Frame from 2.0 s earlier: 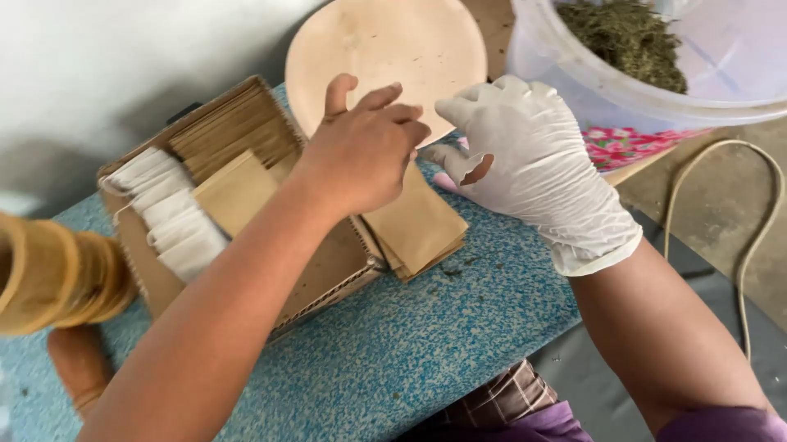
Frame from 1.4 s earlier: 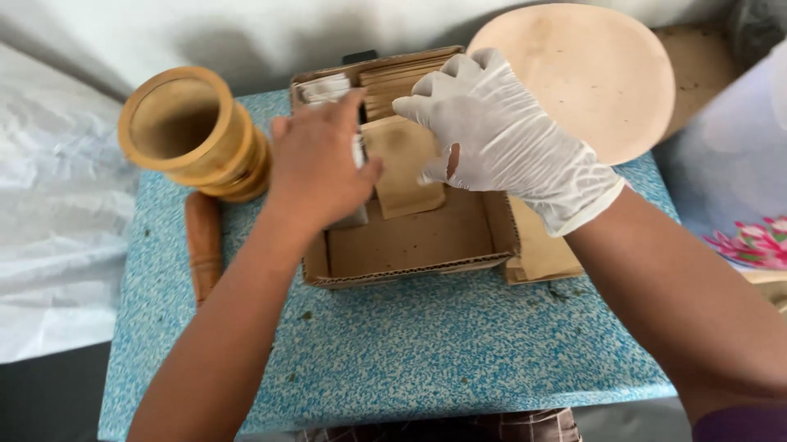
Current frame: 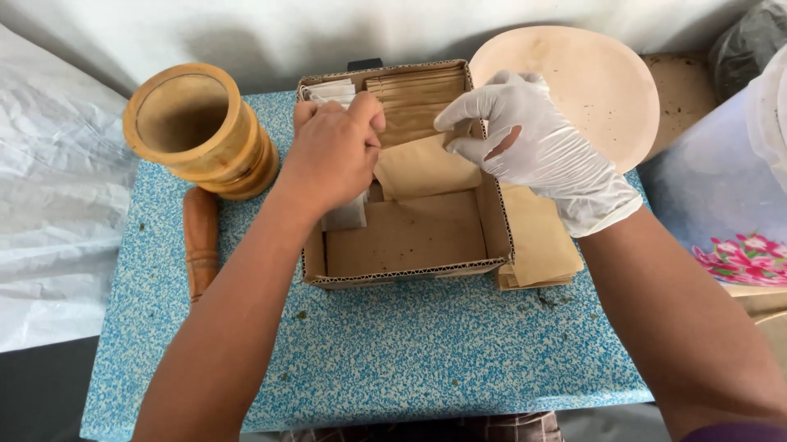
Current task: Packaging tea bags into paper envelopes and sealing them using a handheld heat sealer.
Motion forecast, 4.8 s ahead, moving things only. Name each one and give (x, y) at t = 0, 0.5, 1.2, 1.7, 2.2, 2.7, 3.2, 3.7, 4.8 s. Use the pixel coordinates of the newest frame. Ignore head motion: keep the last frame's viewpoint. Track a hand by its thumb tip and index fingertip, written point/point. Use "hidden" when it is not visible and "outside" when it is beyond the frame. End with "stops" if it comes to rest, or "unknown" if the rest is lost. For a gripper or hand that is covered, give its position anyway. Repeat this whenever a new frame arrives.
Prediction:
brown paper envelope: (427, 167) (426, 165) (418, 168) (417, 169) (416, 170) (416, 170) (413, 168) (405, 170) (456, 174)
left hand: (357, 145)/(375, 132) (376, 145)/(383, 130) (384, 177)/(379, 151) (382, 177)/(378, 152) (370, 168)/(379, 150) (368, 163)/(373, 159) (377, 163)/(378, 142) (368, 179)/(365, 154) (320, 169)/(319, 177)
right hand: (452, 140)/(443, 134) (456, 145)/(428, 117) (454, 151)/(446, 156) (454, 151)/(446, 156) (447, 158)/(449, 147) (452, 154)/(456, 149) (448, 154)/(459, 136) (428, 164)/(424, 148) (393, 213)/(369, 197)

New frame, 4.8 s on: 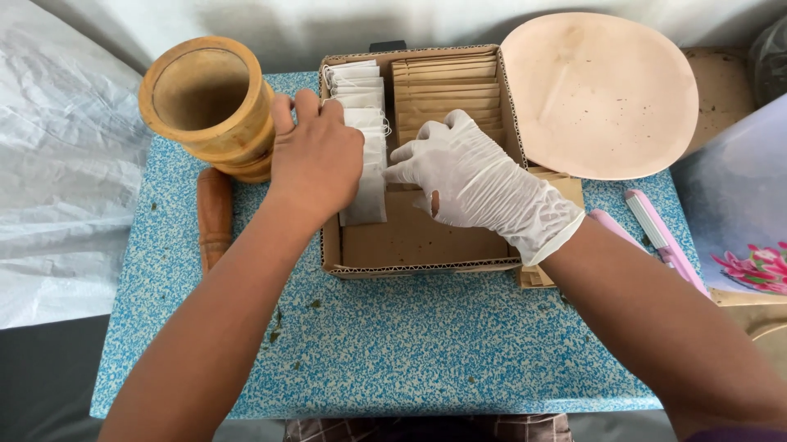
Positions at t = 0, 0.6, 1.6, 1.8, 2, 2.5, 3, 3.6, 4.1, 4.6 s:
white tea bag: (364, 199) (459, 165) (451, 163) (452, 162) (452, 163) (458, 162) (460, 161) (473, 168) stops
pink handheld heat sealer: (652, 241) (652, 241) (652, 241) (652, 241) (652, 241) (652, 241) (652, 241) (652, 241) (677, 273) (617, 137)
left hand: (341, 155)/(339, 162) (431, 152)/(434, 135) (425, 155)/(424, 135) (456, 178)/(437, 111) (480, 209)/(443, 103) (487, 202)/(453, 109) (492, 198)/(460, 106) (631, 198)/(631, 159) (648, 236)/(681, 230) (528, 152)/(585, 71)
right hand: (415, 203)/(390, 186) (464, 133)/(460, 113) (459, 143)/(456, 102) (473, 148)/(450, 108) (466, 161)/(453, 117) (496, 155)/(471, 116) (489, 159)/(476, 117) (674, 186)/(680, 167) (648, 285)/(675, 253) (577, 155)/(611, 91)

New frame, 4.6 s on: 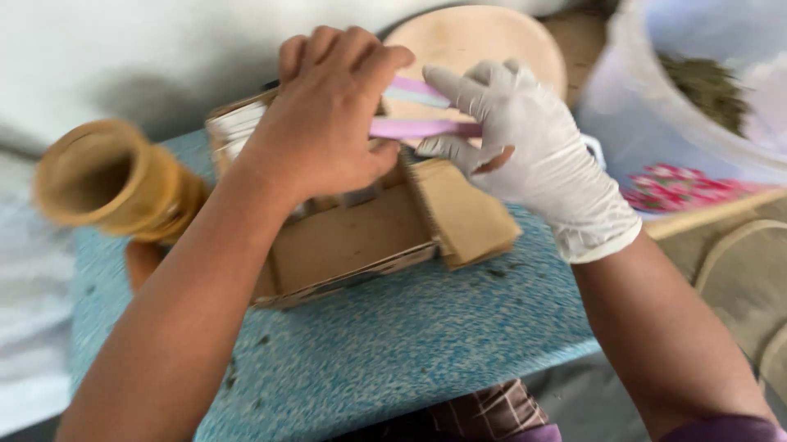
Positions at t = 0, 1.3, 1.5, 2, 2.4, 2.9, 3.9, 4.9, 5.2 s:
white tea bag: (358, 194) (318, 169) (308, 175) (305, 173) (308, 171) (309, 170) (314, 174) stops
pink handheld heat sealer: (445, 117) (346, 129) (348, 131) (350, 135) (344, 137) stops
left hand: (387, 148)/(401, 68) (299, 160)/(294, 155) (293, 155)/(289, 151) (297, 156)/(267, 141) (298, 161)/(271, 138) (306, 166)/(278, 139) (317, 164)/(307, 166) stops
right hand: (427, 139)/(433, 78) (336, 149)/(332, 112) (332, 149)/(334, 114) (330, 146)/(336, 128) (330, 156)/(328, 122) (324, 156)/(329, 124) (306, 170)/(320, 55) (340, 147)/(338, 54) (319, 153)/(331, 59)

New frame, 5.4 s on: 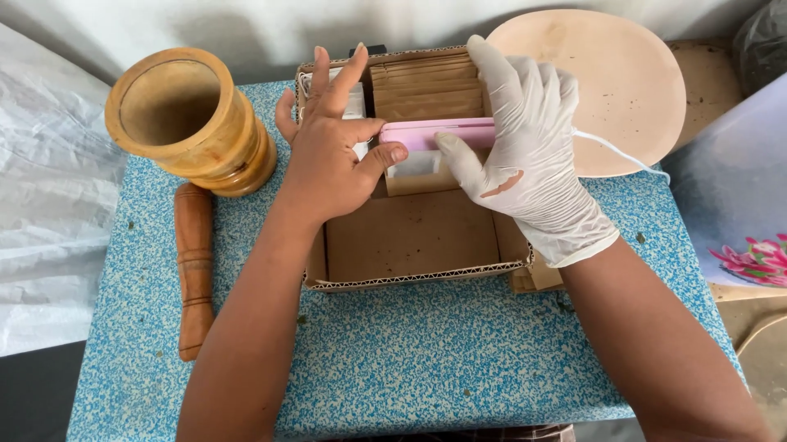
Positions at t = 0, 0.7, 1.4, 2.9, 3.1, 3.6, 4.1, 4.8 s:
right hand: (441, 135)/(479, 45) (441, 143)/(462, 59) (444, 137)/(459, 71) (448, 144)/(446, 90) (445, 146)/(445, 92) (442, 141)/(446, 92) (437, 144)/(450, 78) (441, 145)/(449, 79)

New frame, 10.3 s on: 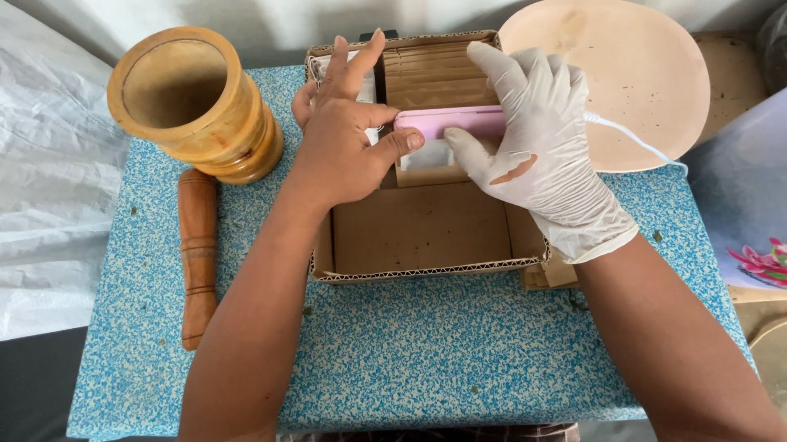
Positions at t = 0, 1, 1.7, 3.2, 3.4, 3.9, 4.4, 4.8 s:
right hand: (455, 134)/(475, 48) (460, 135)/(476, 55) (459, 130)/(474, 60) (456, 127)/(470, 56) (461, 128)/(484, 40) (457, 129)/(475, 63) (459, 118)/(465, 82) (446, 122)/(464, 85)

